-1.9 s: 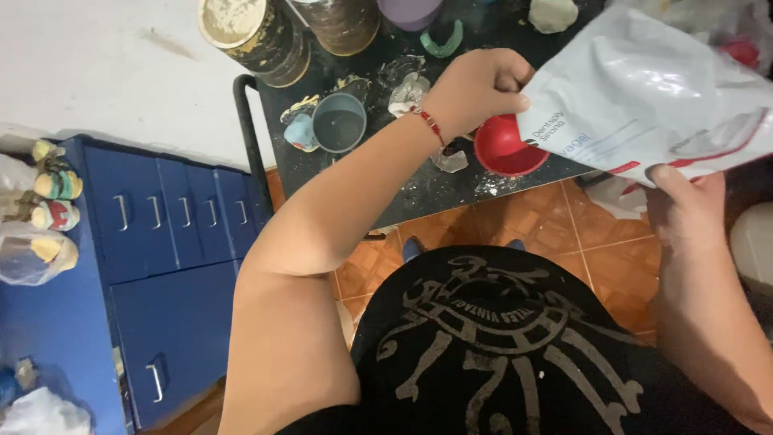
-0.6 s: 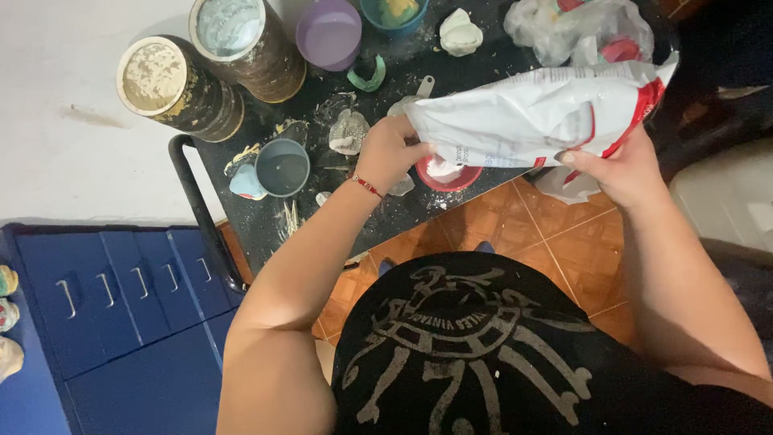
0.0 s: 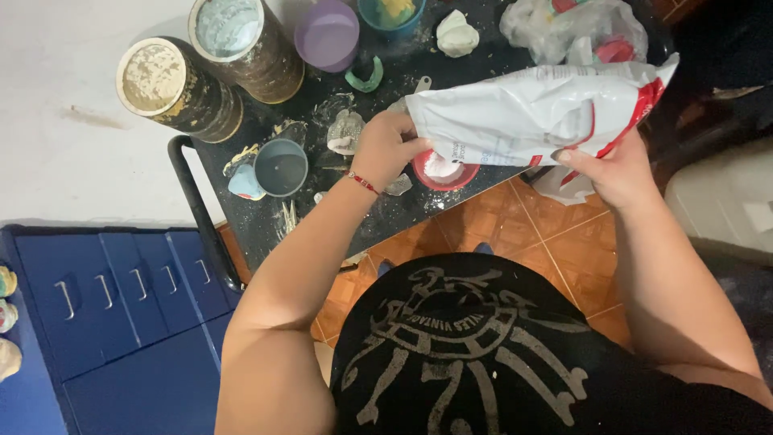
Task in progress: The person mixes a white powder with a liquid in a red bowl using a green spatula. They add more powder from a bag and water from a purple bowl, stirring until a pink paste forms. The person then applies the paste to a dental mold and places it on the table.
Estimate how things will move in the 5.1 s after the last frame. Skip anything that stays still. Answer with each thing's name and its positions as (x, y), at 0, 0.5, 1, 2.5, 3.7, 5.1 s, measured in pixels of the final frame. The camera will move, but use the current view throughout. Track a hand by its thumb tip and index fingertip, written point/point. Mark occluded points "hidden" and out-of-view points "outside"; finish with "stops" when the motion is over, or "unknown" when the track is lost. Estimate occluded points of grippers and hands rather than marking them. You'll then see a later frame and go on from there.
white powder bag: (539, 116) (541, 113) (544, 111) (547, 108) (157, 119) (188, 117)
red mixing bowl: (446, 168) (446, 168) (446, 168) (446, 168) (446, 168) (354, 184)
left hand: (427, 145)/(405, 152) (425, 142)/(404, 150) (425, 139)/(405, 147) (435, 123)/(405, 125) (97, 87)/(101, 96) (312, 187)/(326, 164)
right hand: (561, 157)/(577, 116) (560, 153)/(579, 111) (562, 152)/(579, 111) (563, 160)/(573, 131) (512, 178)/(522, 149) (372, 127)/(374, 139)

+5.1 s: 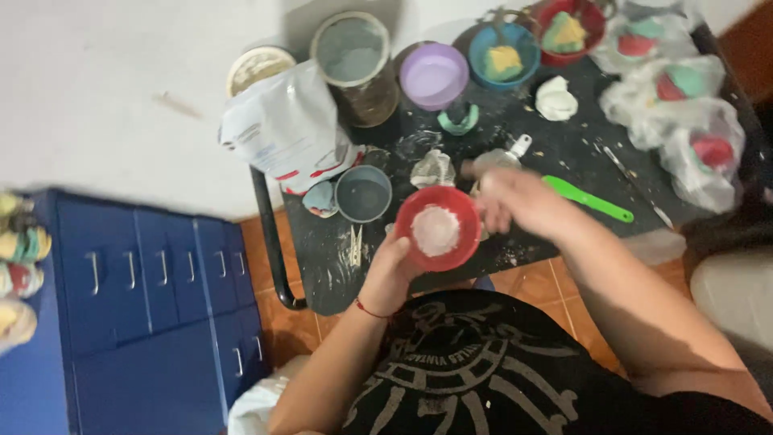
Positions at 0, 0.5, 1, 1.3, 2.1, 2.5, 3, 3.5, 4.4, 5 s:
red mixing bowl: (438, 227) (396, 260) (408, 220) (432, 216) (451, 230) (449, 230) (441, 231) (394, 253) (438, 234) (475, 220)
purple bowl: (434, 76) (437, 75) (457, 127) (483, 174) (499, 206) (495, 206) (486, 142) (441, 69) (429, 75) (429, 75)
green spatula: (588, 199) (588, 199) (588, 199) (588, 199) (588, 199) (588, 199) (588, 199) (588, 199) (589, 206) (509, 241)
left hand: (415, 230)/(421, 204) (367, 275)/(371, 249) (375, 240)/(377, 215) (399, 235)/(406, 209) (416, 244)/(426, 218) (414, 245)/(424, 219) (403, 247)/(414, 223) (356, 259)/(371, 229) (418, 255)/(434, 214) (442, 213)/(477, 192)
right hand: (482, 180)/(475, 190) (447, 105)/(451, 96) (487, 169)/(496, 148) (520, 220)/(532, 204) (533, 251)/(549, 237) (533, 246)/(548, 235) (522, 176)/(536, 162) (440, 102)/(453, 96) (589, 221)/(598, 211) (537, 229)/(539, 232)

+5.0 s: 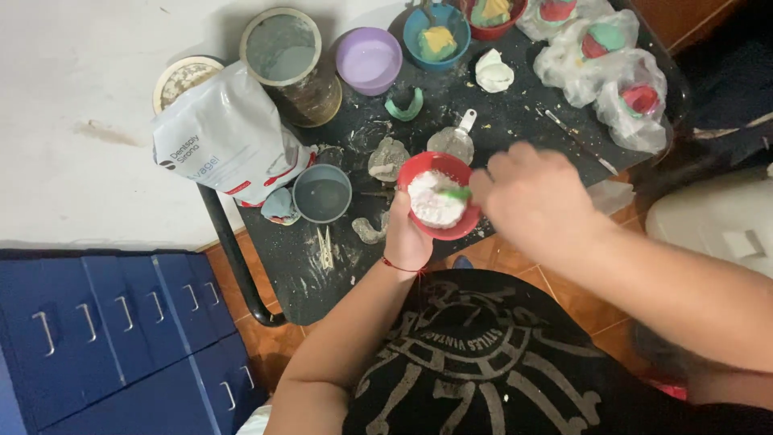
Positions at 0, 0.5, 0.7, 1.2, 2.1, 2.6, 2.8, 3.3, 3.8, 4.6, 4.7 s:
red mixing bowl: (440, 196) (429, 202) (428, 203) (422, 204) (426, 214) (403, 199) (396, 204) (371, 225) (379, 212) (407, 221) (406, 221)
purple bowl: (368, 60) (368, 60) (368, 60) (368, 60) (368, 60) (368, 60) (368, 60) (374, 57) (403, 118) (435, 171) (434, 171)
green spatula: (465, 195) (416, 214) (423, 199) (413, 217) (403, 208) (418, 212) (420, 209) (396, 217) (398, 218) (427, 239) (425, 238)
left hand: (403, 191)/(434, 165) (397, 186)/(426, 170) (389, 186)/(420, 169) (386, 186)/(416, 171) (394, 181)/(422, 175) (367, 187)/(387, 174) (355, 196)/(376, 178) (328, 228)/(349, 203) (336, 212)/(362, 184) (368, 212)/(391, 186) (367, 213)/(390, 186)
right hand: (496, 189)/(498, 191) (461, 192)/(469, 205) (463, 179)/(472, 189) (457, 196)/(458, 205) (449, 187)/(453, 201) (441, 208)/(450, 188) (428, 126)/(429, 107) (388, 90)/(392, 80) (447, 155)/(454, 136) (482, 203)/(500, 188) (481, 202)/(500, 187)

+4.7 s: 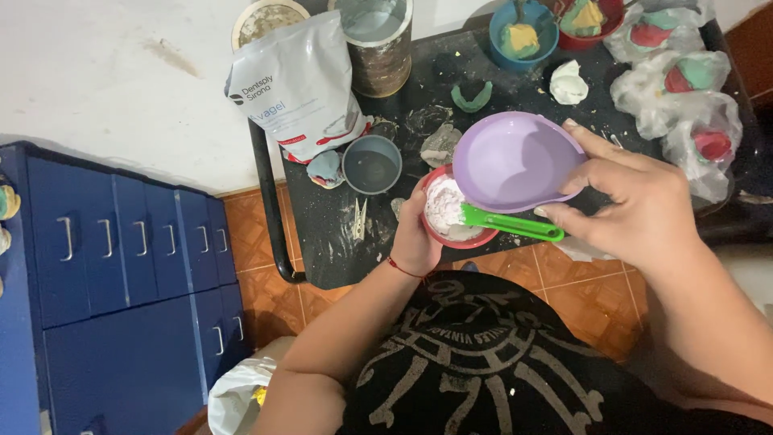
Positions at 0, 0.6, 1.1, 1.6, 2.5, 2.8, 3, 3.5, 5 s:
red mixing bowl: (457, 210) (455, 207) (455, 207) (448, 210) (404, 223) (428, 205) (451, 208) (479, 215) (582, 163)
purple bowl: (519, 162) (515, 160) (520, 158) (504, 80) (447, 43) stops
green spatula: (511, 224) (509, 219) (511, 220) (499, 226) (452, 230) (457, 222) (471, 234) (512, 247) (617, 193)
left hand: (421, 193)/(446, 172) (420, 189)/(447, 169) (421, 190)/(449, 170) (403, 198)/(433, 179) (354, 217)/(385, 191) (389, 188)/(408, 167) (414, 189)/(444, 166) (460, 189)/(484, 171) (573, 146)/(576, 125)
right hand: (548, 206)/(574, 195) (544, 202)/(572, 194) (549, 198)/(577, 190) (522, 118)/(540, 107) (454, 98)/(474, 77) (480, 241)/(477, 216) (497, 242)/(494, 231) (526, 253)/(539, 262) (631, 201)/(638, 214)

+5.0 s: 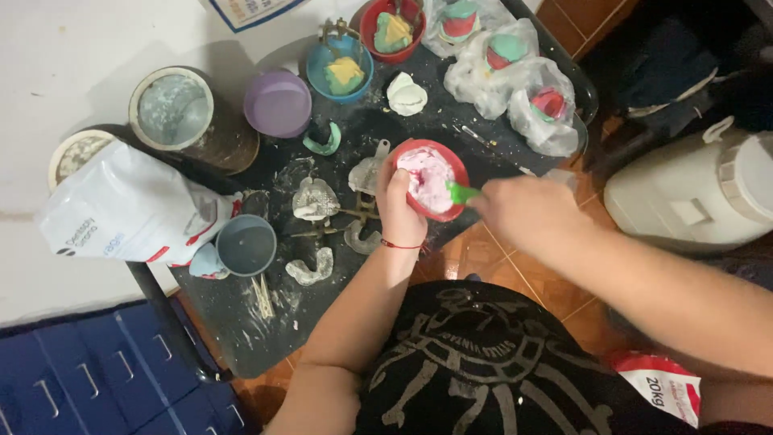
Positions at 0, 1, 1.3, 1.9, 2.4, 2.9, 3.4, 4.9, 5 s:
red mixing bowl: (429, 179) (406, 191) (430, 200) (462, 191) (479, 203) (462, 193) (474, 187) (484, 199) (499, 193)
green spatula: (469, 195) (448, 202) (459, 188) (482, 159) (510, 164) (505, 194) (518, 183) (522, 171) (524, 167)
left hand: (410, 169)/(412, 145) (388, 180)/(392, 155) (409, 170)/(423, 149) (449, 170)/(449, 152) (480, 191)/(473, 160) (454, 183)/(442, 162) (450, 180)/(448, 158) (478, 207)/(474, 156) (478, 210)/(477, 154)
right hand: (481, 199)/(496, 206) (450, 209)/(472, 221) (449, 179)/(459, 187) (491, 166)/(499, 159) (520, 168)/(525, 155) (516, 214)/(523, 214) (531, 198)/(508, 176) (535, 171)/(524, 159) (537, 172)/(536, 162)

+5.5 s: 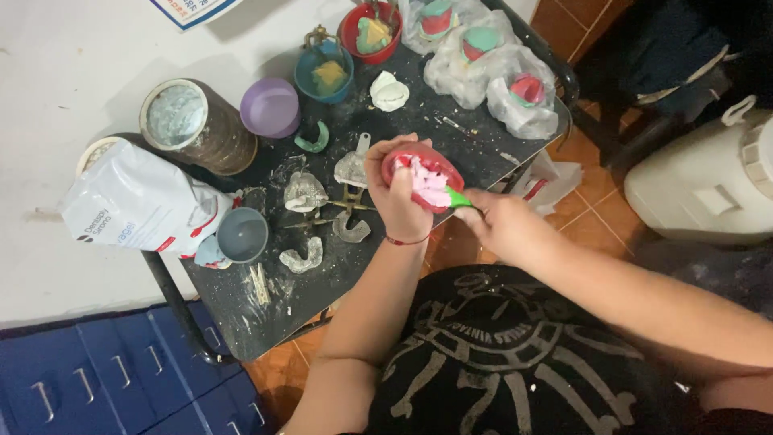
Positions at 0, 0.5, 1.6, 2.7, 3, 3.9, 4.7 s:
red mixing bowl: (424, 176) (439, 164) (440, 161) (434, 167) (455, 168) (431, 164) (485, 177)
green spatula: (463, 201) (477, 173) (467, 159) (460, 208) (496, 160) (522, 184) (485, 143)
left hand: (414, 167)/(397, 149) (414, 157)/(407, 143) (435, 156)/(430, 119) (426, 169)/(403, 145) (419, 150)/(430, 139) (404, 145)/(404, 133) (462, 161)/(469, 137)
right hand: (460, 214)/(458, 206) (494, 187)/(469, 163) (488, 157)/(480, 150) (465, 217)/(454, 216) (519, 166)/(500, 154) (531, 181)/(529, 185) (512, 132)/(506, 125)

